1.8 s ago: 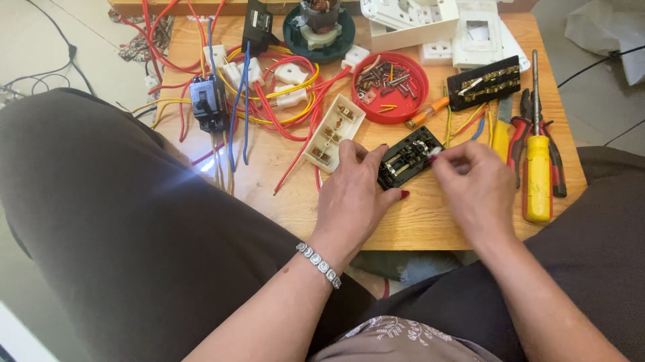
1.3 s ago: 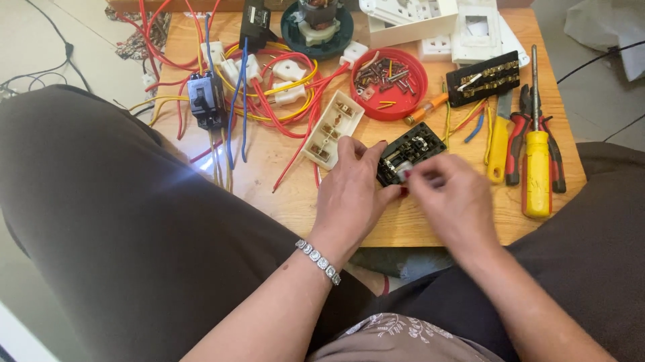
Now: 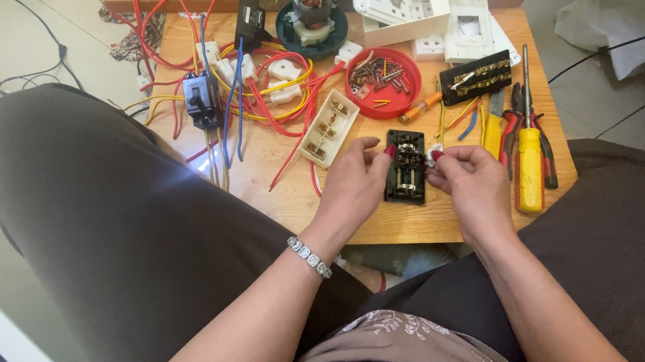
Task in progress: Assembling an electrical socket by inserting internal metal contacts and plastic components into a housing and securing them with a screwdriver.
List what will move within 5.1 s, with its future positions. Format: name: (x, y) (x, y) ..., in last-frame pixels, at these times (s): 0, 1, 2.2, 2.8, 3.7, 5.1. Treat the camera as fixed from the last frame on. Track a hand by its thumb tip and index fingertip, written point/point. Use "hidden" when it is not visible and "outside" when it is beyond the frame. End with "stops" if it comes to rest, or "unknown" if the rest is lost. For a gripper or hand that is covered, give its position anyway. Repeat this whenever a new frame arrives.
black socket base with metal contacts: (405, 167) (396, 167) (391, 163) (397, 167) (406, 180) (370, 146)
small white cleaning wad: (433, 154) (433, 163) (427, 138) (415, 143) (431, 133) (384, 168)
left hand: (389, 156)/(377, 145) (401, 157)/(374, 148) (379, 133)/(399, 152) (382, 139)/(393, 138) (398, 149)/(418, 159) (337, 114)/(383, 125)
right hand: (440, 157)/(443, 154) (437, 159)/(442, 156) (430, 156)/(426, 131) (427, 151)/(422, 143) (438, 137)/(439, 135) (401, 180)/(395, 165)

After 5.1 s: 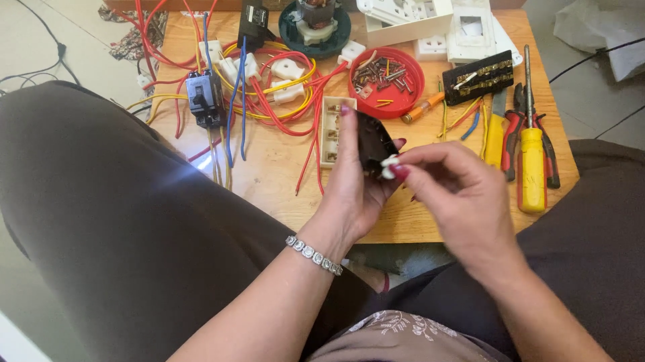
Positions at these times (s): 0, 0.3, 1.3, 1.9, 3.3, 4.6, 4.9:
black socket base with metal contacts: (374, 144) (378, 148) (394, 148) (398, 148) (408, 163) (400, 148) (399, 148)
small white cleaning wad: (389, 166) (388, 169) (391, 153) (389, 154) (418, 127) (389, 149) (392, 143)
left hand: (342, 111)/(387, 123) (350, 118)/(386, 120) (361, 127)/(396, 138) (368, 129)/(400, 137) (387, 132)/(424, 141) (368, 126)/(402, 132) (369, 127)/(403, 134)
right hand: (405, 178)/(400, 162) (400, 180)/(399, 168) (403, 169)/(403, 153) (403, 171)/(401, 162) (435, 138)/(431, 131) (398, 154)/(415, 128) (407, 147)/(405, 140)

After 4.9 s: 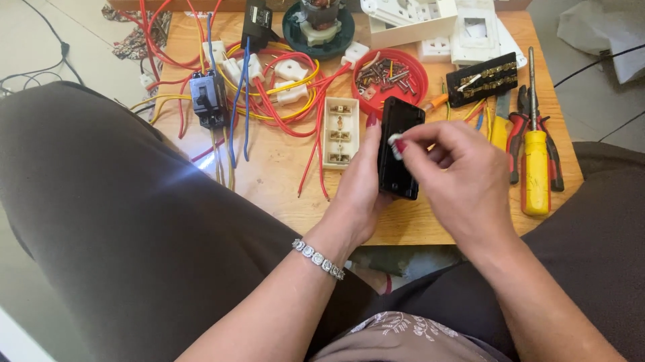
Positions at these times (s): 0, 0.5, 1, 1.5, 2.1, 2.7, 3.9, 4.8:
black socket base with metal contacts: (401, 149) (400, 149) (397, 146) (396, 146) (404, 144) (375, 127) (380, 139) (406, 152)
small white cleaning wad: (395, 144) (395, 140) (402, 140) (392, 141) (411, 145) (384, 161) (383, 171) (397, 151)
left hand: (372, 127)/(405, 135) (371, 127)/(401, 142) (371, 122)/(400, 132) (366, 127)/(397, 134) (376, 119)/(405, 143) (343, 104)/(382, 126) (355, 111)/(374, 117) (380, 127)/(412, 137)
right hand: (410, 148)/(408, 140) (406, 154)/(404, 146) (414, 151)/(412, 144) (404, 154)/(401, 146) (423, 149)/(421, 145) (397, 174)/(394, 165) (392, 177)/(389, 172) (410, 156)/(409, 147)

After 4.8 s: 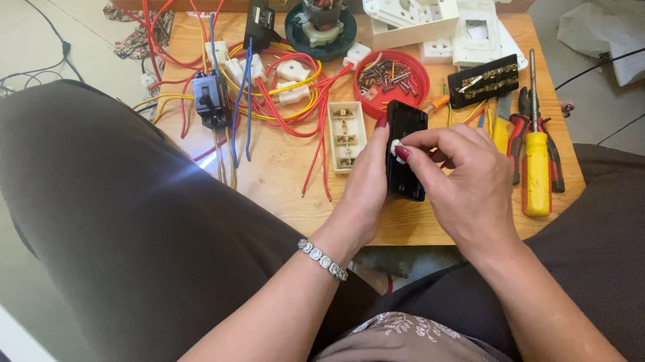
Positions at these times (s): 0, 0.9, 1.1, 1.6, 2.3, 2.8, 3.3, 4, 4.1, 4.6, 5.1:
black socket base with metal contacts: (406, 151) (417, 164) (405, 152) (405, 152) (383, 129) (379, 128) (393, 129) (422, 178) (417, 171) (418, 167) (393, 141)
small white cleaning wad: (397, 150) (429, 134) (410, 148) (399, 158) (396, 156) (380, 169) (381, 176) (429, 139) (418, 142) (453, 134) (457, 155)
left hand: (379, 125)/(412, 136) (406, 135)/(426, 137) (383, 128)/(406, 140) (383, 130)/(407, 145) (353, 109)/(389, 113) (358, 113)/(388, 121) (373, 125)/(393, 105) (413, 147)/(419, 138) (409, 142)/(416, 135) (412, 135)/(426, 145) (365, 119)/(405, 124)
right hand: (410, 155)/(409, 146) (443, 144)/(442, 139) (423, 163)/(424, 159) (411, 173)/(410, 165) (406, 163)/(405, 153) (396, 182)/(393, 174) (393, 191)/(382, 185) (435, 151)/(437, 144) (424, 157)/(424, 152) (470, 139)/(467, 133) (479, 131)/(483, 131)

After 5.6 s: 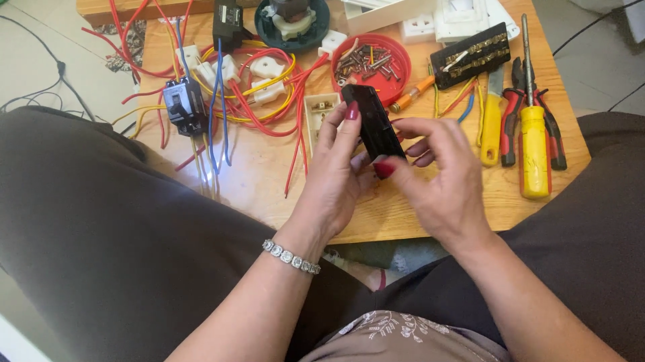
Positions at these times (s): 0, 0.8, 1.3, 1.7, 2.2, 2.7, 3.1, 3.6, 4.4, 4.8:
black socket base with metal contacts: (374, 125) (402, 125) (313, 121) (309, 127) (366, 138) (337, 136) (295, 125) (297, 113) (265, 109) (232, 112)
cream socket housing with brass contacts: (321, 120) (321, 120) (321, 120) (332, 134) (323, 108) (335, 104) (322, 110) stops
long yellow wire: (266, 112) (266, 112) (266, 112) (266, 112) (266, 112) (266, 112) (266, 112) (266, 112) (290, 102) (310, 121)
left hand: (352, 117)/(355, 103) (378, 134)/(364, 106) (310, 102)/(306, 104) (302, 103)/(303, 110) (377, 121)/(371, 120) (338, 111)/(338, 118) (294, 104)/(295, 112) (290, 95)/(294, 102) (245, 95)/(256, 98) (214, 104)/(223, 98)
right hand: (380, 162)/(396, 127) (415, 140)/(404, 125) (378, 138)/(372, 126) (365, 154)/(367, 134) (381, 136)/(379, 129) (366, 150)/(367, 120) (364, 128)/(358, 121) (323, 95)/(307, 69) (316, 118)/(317, 112) (396, 150)/(403, 159)

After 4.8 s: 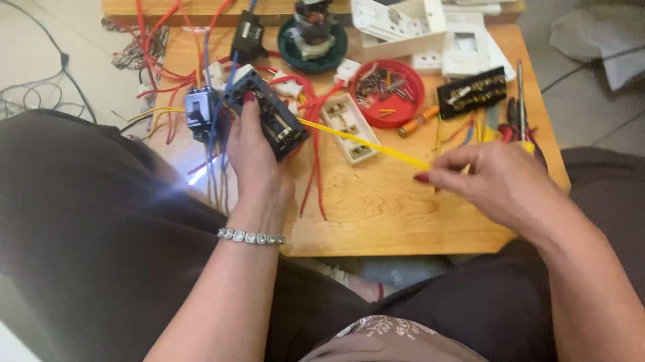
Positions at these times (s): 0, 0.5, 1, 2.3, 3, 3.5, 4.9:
black socket base with metal contacts: (266, 114) (313, 131) (345, 138) (372, 136) (386, 138) (393, 141) (384, 144)
long yellow wire: (358, 142) (376, 219) stops
small orange tester screwdriver: (423, 117) (428, 129) (441, 132) (437, 186) stops
left hand: (251, 103)/(258, 98) (321, 117)/(305, 111) (325, 123)/(334, 120) (365, 137)/(370, 126) (379, 141)/(384, 130) (388, 145)/(392, 131) (379, 143)/(381, 129)
right hand: (427, 179)/(431, 188) (415, 142)/(418, 125) (427, 149)/(441, 140) (445, 175)/(411, 189) (441, 203)/(446, 181) (462, 198)/(446, 228) (450, 194)/(444, 183)

